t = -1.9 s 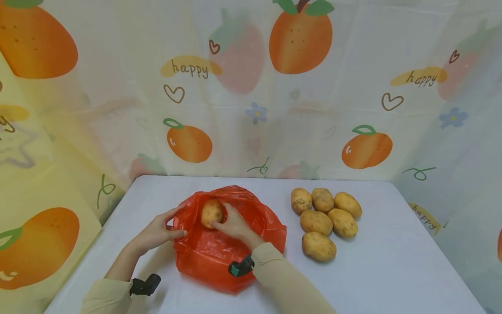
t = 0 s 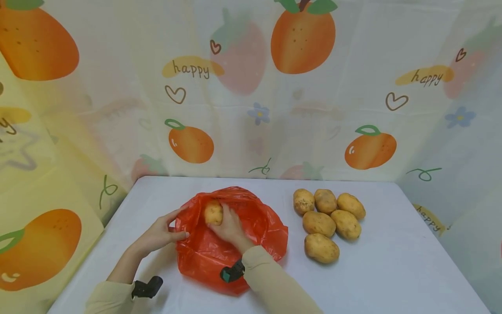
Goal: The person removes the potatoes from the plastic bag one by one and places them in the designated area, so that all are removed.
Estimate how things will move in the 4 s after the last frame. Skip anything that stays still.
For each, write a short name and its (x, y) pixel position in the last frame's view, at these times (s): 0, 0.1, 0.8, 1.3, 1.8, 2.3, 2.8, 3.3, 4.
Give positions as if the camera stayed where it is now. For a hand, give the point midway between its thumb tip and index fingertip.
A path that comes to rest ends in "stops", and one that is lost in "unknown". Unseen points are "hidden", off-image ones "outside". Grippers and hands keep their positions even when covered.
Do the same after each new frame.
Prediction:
large yellow potato: (213, 213) (214, 214) (218, 215) (222, 215) (226, 216) (244, 210) (277, 206) (303, 214) (340, 224)
right hand: (210, 212) (211, 212) (214, 213) (217, 213) (222, 215) (241, 210) (275, 207) (300, 216) (337, 225)

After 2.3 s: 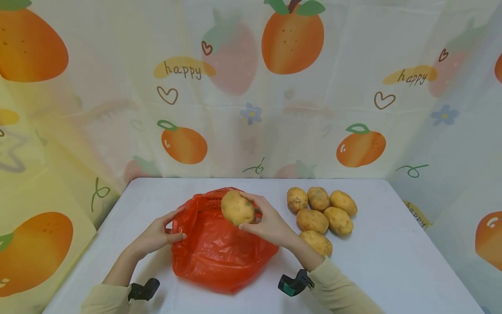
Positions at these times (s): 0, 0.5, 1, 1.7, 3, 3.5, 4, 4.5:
large yellow potato: (238, 208) (271, 204) (295, 211) (331, 221) (352, 249) stops
right hand: (235, 209) (268, 205) (293, 213) (329, 222) (348, 248) stops

